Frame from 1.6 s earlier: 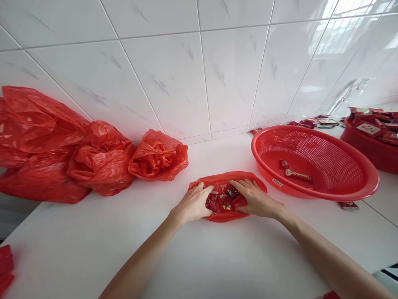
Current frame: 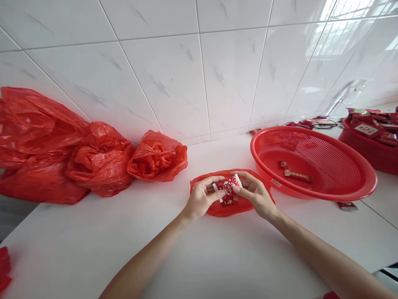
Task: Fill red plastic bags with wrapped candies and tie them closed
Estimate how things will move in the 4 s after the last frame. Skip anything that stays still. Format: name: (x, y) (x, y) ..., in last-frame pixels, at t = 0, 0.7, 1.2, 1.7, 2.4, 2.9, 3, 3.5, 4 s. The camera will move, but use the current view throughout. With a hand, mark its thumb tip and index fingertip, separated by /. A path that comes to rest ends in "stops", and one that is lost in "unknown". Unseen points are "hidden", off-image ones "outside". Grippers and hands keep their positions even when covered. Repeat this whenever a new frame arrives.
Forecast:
red plastic bag of candies: (228, 194) (228, 194) (228, 194) (227, 192) (227, 194) (216, 183) (215, 182) (212, 183) (200, 187)
left hand: (229, 191)/(226, 180) (232, 193)/(232, 189) (217, 189)/(219, 178) (218, 214)/(231, 202) (219, 215)/(225, 193) (200, 186)/(203, 170) (196, 182)/(199, 168) (178, 185)/(176, 160) (150, 126)/(144, 110)
right hand: (233, 188)/(231, 176) (232, 191)/(230, 189) (233, 184)/(230, 179) (245, 193)/(239, 193) (245, 198)/(234, 200) (246, 181)/(232, 176) (245, 179)/(234, 170) (243, 175)/(237, 159) (251, 116)/(248, 104)

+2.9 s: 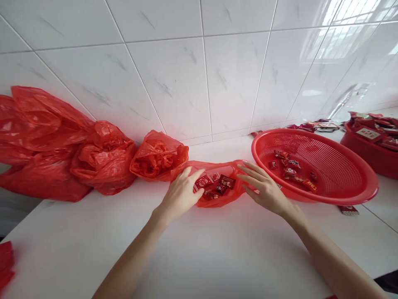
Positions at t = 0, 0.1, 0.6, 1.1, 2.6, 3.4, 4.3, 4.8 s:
red plastic bag of candies: (216, 184) (215, 183) (213, 183) (201, 187) (201, 167) (213, 173) (212, 169) (208, 170)
left hand: (201, 186)/(204, 170) (197, 182)/(200, 169) (179, 185)/(178, 161) (154, 127)/(150, 111) (151, 126)/(146, 121) (194, 174)/(182, 155) (172, 147)/(175, 150) (175, 143)/(176, 146)
right hand: (246, 183)/(233, 177) (245, 181)/(235, 171) (244, 176)/(238, 160) (253, 118)/(250, 107) (229, 127)/(224, 137) (236, 124)/(233, 133) (238, 120)/(237, 131) (233, 123)/(235, 135)

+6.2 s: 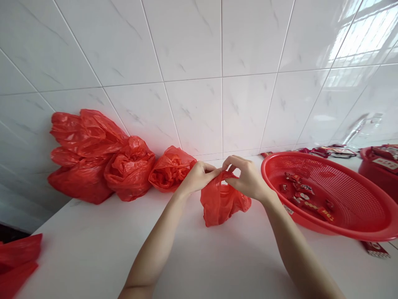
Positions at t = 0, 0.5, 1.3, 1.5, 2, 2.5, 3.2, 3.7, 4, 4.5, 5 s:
red plastic bag of candies: (224, 199) (226, 199) (220, 198) (219, 199) (217, 192) (233, 203) (223, 212) (224, 216) (227, 213) (235, 198) (234, 199)
left hand: (228, 170)/(208, 183) (229, 175)/(226, 185) (214, 168)/(213, 162) (208, 172)/(206, 165) (205, 166)/(201, 164) (233, 173)/(231, 183) (210, 159)/(209, 171) (212, 158)/(210, 168) (217, 163)/(214, 155) (242, 193)/(240, 173) (240, 192)/(237, 177)
right hand: (230, 177)/(226, 174) (233, 178)/(228, 174) (229, 172)/(230, 177) (237, 182)/(240, 189) (242, 181)/(246, 184) (227, 170)/(227, 161) (213, 211)/(203, 206) (208, 203)/(209, 206) (212, 197)/(213, 200) (222, 177)/(222, 178) (222, 176)/(224, 180)

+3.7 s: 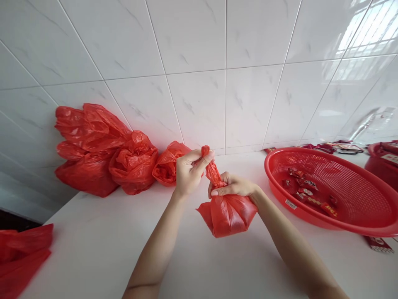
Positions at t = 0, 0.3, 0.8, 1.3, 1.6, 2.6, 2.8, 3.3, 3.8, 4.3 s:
red plastic bag of candies: (228, 209) (230, 207) (238, 192) (237, 193) (236, 193) (217, 187) (220, 193) (213, 203) (219, 223) (215, 200)
left hand: (215, 152)/(214, 162) (221, 157)/(217, 149) (245, 187)/(243, 168) (243, 186)/(240, 171) (238, 193)/(238, 174) (212, 156)/(210, 162) (209, 151)/(208, 161) (207, 151)/(207, 159) (207, 153)/(208, 160) (215, 155)/(215, 163)
right hand: (212, 196)/(212, 200) (215, 191)/(216, 194) (226, 171)/(225, 173) (225, 170)/(227, 174) (222, 181)/(222, 184) (223, 168)/(219, 174) (221, 168)/(216, 172) (209, 190)/(219, 188) (211, 203)/(223, 203) (211, 189)/(217, 189)

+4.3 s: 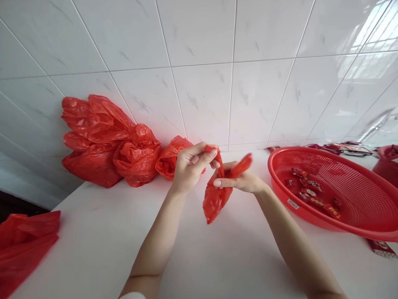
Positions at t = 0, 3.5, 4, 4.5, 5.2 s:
empty red plastic bag: hidden hidden (178, 154) (193, 155) (225, 158)
right hand: (213, 185)/(219, 185) (313, 148)/(309, 145) (261, 161)/(257, 160) (242, 168)/(237, 165) (238, 165)/(230, 156)

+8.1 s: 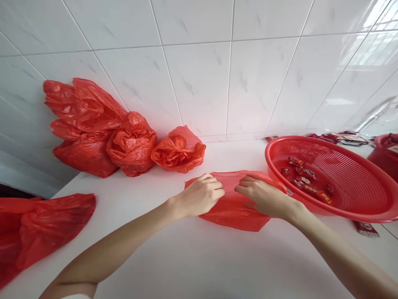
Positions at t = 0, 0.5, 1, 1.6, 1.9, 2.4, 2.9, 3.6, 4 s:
left hand: (218, 198)/(219, 205) (208, 221)/(217, 201) (218, 202)/(219, 198) (207, 202)/(217, 196) (216, 209)/(220, 199) (213, 213)/(221, 191) (216, 216)/(220, 196) (214, 200)/(216, 197) (214, 207)/(219, 193)
right hand: (246, 201)/(245, 202) (248, 201)/(240, 207) (246, 200)/(238, 194) (254, 207)/(245, 193) (246, 204)/(239, 191) (254, 212)/(242, 188) (247, 210)/(241, 190) (254, 214)/(247, 192) (252, 216)/(243, 191)

